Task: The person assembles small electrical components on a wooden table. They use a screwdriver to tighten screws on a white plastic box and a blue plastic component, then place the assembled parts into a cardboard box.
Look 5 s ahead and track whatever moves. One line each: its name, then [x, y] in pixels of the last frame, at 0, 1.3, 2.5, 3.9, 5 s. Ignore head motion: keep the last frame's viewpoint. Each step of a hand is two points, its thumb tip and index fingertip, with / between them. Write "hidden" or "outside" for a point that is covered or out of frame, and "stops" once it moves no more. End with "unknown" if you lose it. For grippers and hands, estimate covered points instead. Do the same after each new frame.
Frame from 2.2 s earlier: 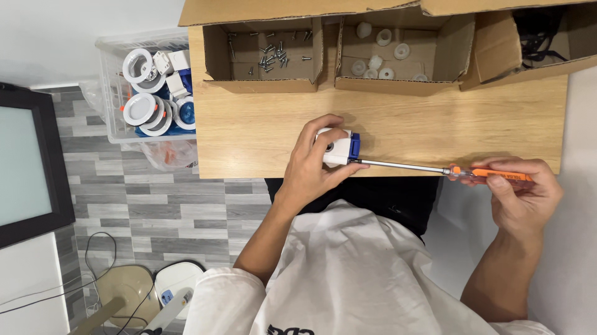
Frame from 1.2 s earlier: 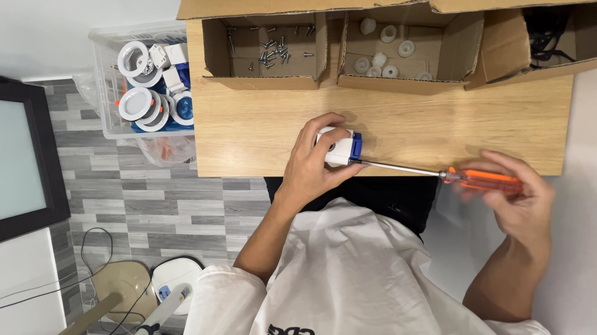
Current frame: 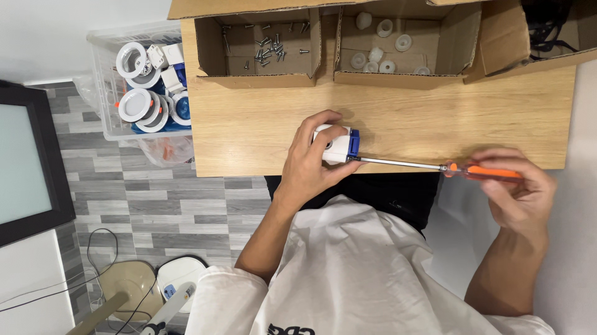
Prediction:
orange-handled screwdriver: [441, 167] [441, 171] [446, 171] [444, 175] [452, 176]
left hand: [363, 157]/[343, 132] [360, 157]/[343, 131] [350, 162]/[345, 132] [346, 162]/[345, 132] [356, 160]/[354, 146]
right hand: [485, 181]/[483, 163] [471, 179]/[479, 162] [470, 187]/[490, 163] [489, 175]/[482, 164] [487, 192]/[498, 181]

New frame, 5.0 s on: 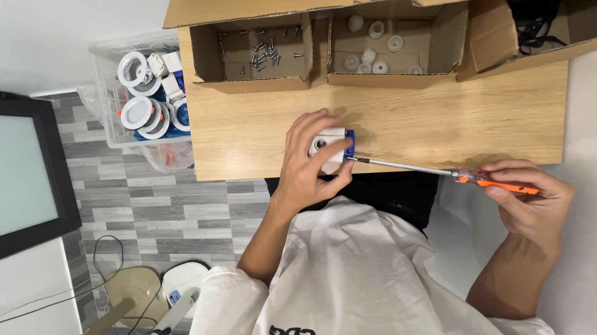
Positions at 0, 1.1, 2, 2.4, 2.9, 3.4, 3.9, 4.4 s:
orange-handled screwdriver: [451, 173] [475, 173] [467, 163] [450, 164] [443, 169] stops
left hand: [352, 159]/[350, 146] [349, 148]/[330, 125] [354, 156]/[348, 139] stops
right hand: [487, 189]/[497, 176] [529, 187]/[529, 170] [530, 171]/[526, 164] [509, 168]/[504, 160] [499, 163]/[483, 166] [472, 180]/[481, 173] [477, 174]/[478, 162] [484, 162]/[477, 161]

